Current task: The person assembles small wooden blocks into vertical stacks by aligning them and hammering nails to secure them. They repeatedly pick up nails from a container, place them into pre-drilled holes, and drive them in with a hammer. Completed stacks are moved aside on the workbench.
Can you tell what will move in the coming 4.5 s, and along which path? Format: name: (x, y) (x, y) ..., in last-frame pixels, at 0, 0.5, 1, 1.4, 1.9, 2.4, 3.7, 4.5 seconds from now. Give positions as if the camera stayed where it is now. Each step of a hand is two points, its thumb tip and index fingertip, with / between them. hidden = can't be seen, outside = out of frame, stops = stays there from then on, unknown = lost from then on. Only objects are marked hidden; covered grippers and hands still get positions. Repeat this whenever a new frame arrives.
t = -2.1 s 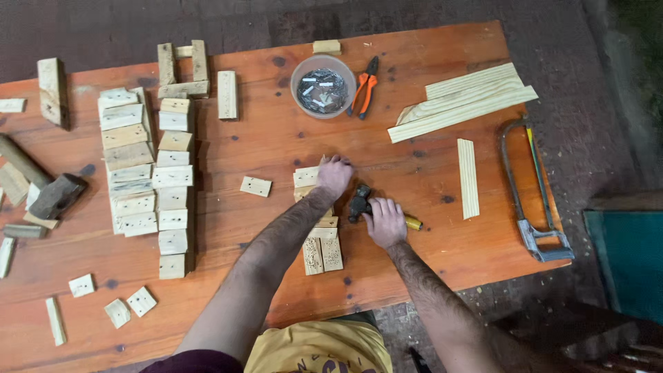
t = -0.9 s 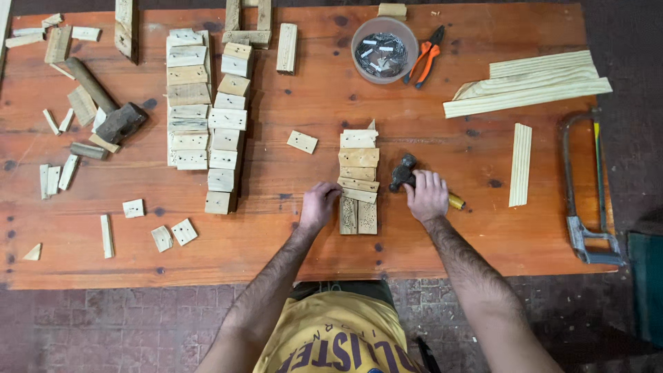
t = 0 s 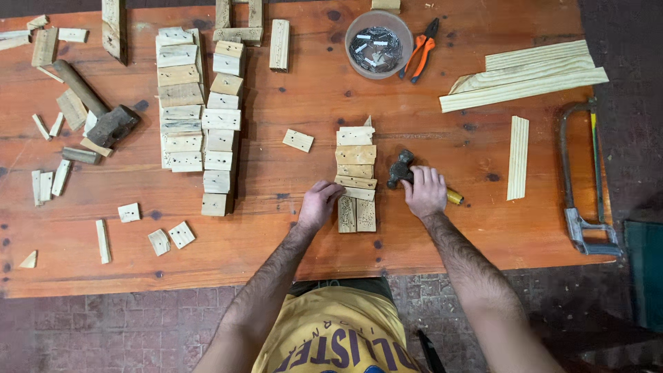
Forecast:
ball-peen hammer with yellow handle: (421, 181) (421, 181) (408, 190) (381, 197) (384, 197) (375, 200) (372, 203) (366, 201)
right hand: (403, 181)/(412, 169) (402, 180)/(412, 168) (391, 190)/(398, 179) (366, 194)/(373, 191) (371, 195)/(377, 193) (359, 197)/(365, 193) (354, 203)/(368, 191) (346, 200)/(358, 191)

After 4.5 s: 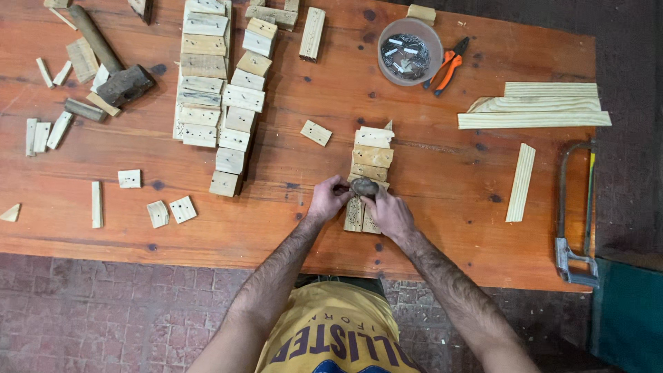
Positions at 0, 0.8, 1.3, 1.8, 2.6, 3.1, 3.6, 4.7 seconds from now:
ball-peen hammer with yellow handle: (381, 202) (380, 205) (386, 205) (426, 193) (435, 190) (439, 180) stops
left hand: (353, 195)/(350, 185) (354, 196)/(352, 186) (355, 196)/(351, 186) (355, 196)/(352, 187) (359, 194)/(358, 189) (352, 188)/(350, 184) (315, 146)/(313, 135) (396, 57)/(404, 60)
right hand: (362, 198)/(373, 191) (361, 200)/(375, 211) (369, 200)/(381, 214) (410, 187)/(427, 190) (415, 191)/(427, 178) (414, 190)/(424, 178) (417, 188)/(427, 176) (415, 183)/(424, 173)

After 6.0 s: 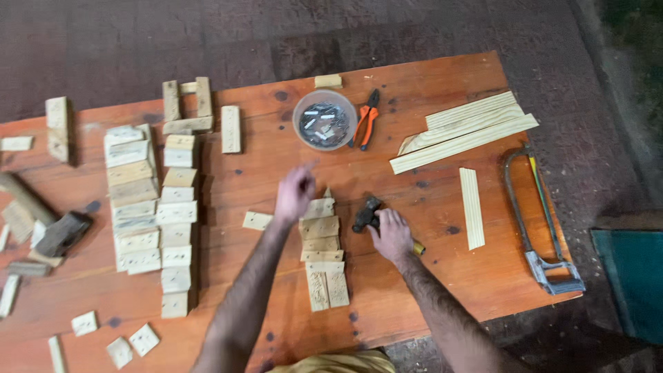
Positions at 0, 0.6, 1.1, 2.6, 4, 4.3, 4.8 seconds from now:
ball-peen hammer with yellow handle: (386, 227) (386, 227) (386, 227) (386, 227) (367, 287) stops
small metal nail: (313, 164) (332, 263) (338, 261) (337, 262) hidden hidden hidden
left hand: (313, 183)/(313, 182) (330, 268)/(332, 263) (338, 267)/(338, 265) (337, 272)/(336, 258) (337, 273)/(333, 267) stops
right hand: (369, 228)/(376, 215) (368, 228)/(376, 214) (368, 228)/(377, 214) (369, 227)/(377, 214) (342, 285)/(356, 269) (345, 281)/(361, 264) (342, 284)/(355, 267)

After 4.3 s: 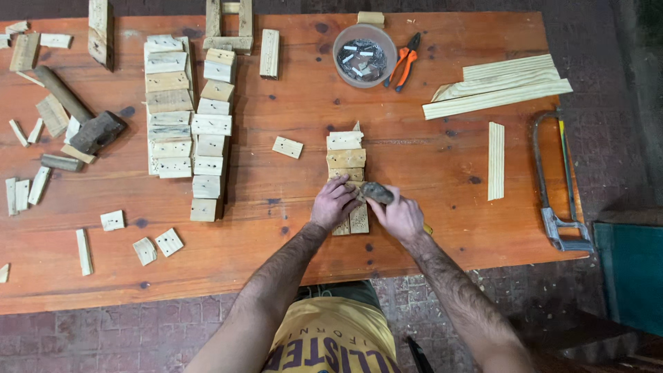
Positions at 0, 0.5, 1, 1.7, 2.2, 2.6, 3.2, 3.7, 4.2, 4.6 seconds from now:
ball-peen hammer with yellow handle: (396, 207) (392, 209) (389, 212) (395, 210) (400, 205) (418, 188) (413, 182) stops
left hand: (360, 199)/(359, 192) (359, 199)/(359, 192) (360, 200)/(358, 192) (360, 201)/(356, 193) (361, 201)/(357, 193) (362, 202)/(361, 197) (362, 190)/(363, 187) (363, 190)/(361, 186) (352, 182)/(354, 178) (286, 162)/(280, 148)
right hand: (370, 204)/(387, 190) (366, 206)/(381, 193) (362, 209)/(377, 196) (371, 206)/(390, 194) (379, 204)/(397, 193) (395, 190)/(404, 172) (395, 185)/(396, 167) stops

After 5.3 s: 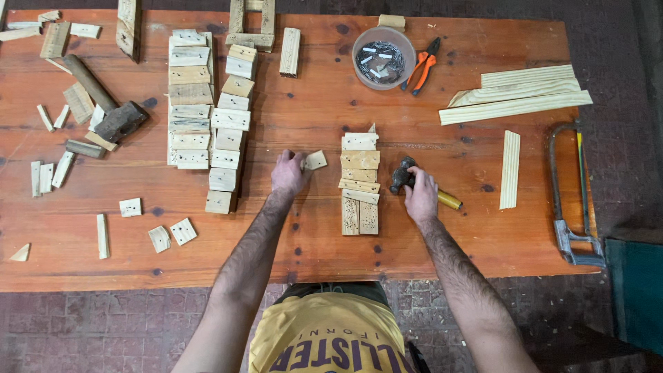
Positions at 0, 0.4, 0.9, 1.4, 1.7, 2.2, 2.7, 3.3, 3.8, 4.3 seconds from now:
small wooden block with two holes: (313, 162) (352, 209) (361, 210) (361, 210) (362, 210) (358, 220) (356, 213) (355, 209) (361, 208) (361, 208)
left hand: (311, 174)/(304, 158) (342, 220)/(343, 201) (352, 219)/(352, 206) (352, 218)/(352, 205) (352, 218)/(353, 207) (348, 219)/(355, 215) (358, 235)/(364, 228) (354, 220)/(352, 200) (357, 220)/(354, 198) (357, 217)/(353, 203)

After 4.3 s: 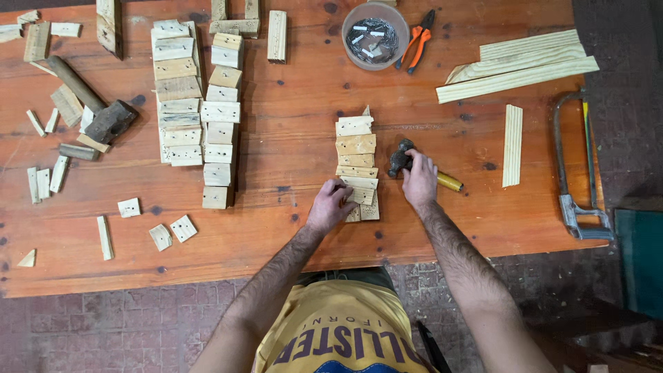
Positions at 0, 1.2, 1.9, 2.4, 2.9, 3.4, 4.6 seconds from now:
small metal nail: hidden hidden hidden hidden (379, 38) (383, 78) (351, 192)
left hand: (356, 204)/(351, 190) (367, 66)/(367, 61) (381, 52)/(385, 51) (379, 50)/(383, 43) (379, 43)/(379, 37) (379, 85)/(383, 71) (348, 193)/(350, 189)
right hand: (404, 172)/(407, 153) (403, 69)/(404, 65) (395, 39)/(393, 41) (394, 48)/(393, 39) (385, 38)/(385, 33) (383, 85)/(381, 79) (374, 198)/(371, 194)

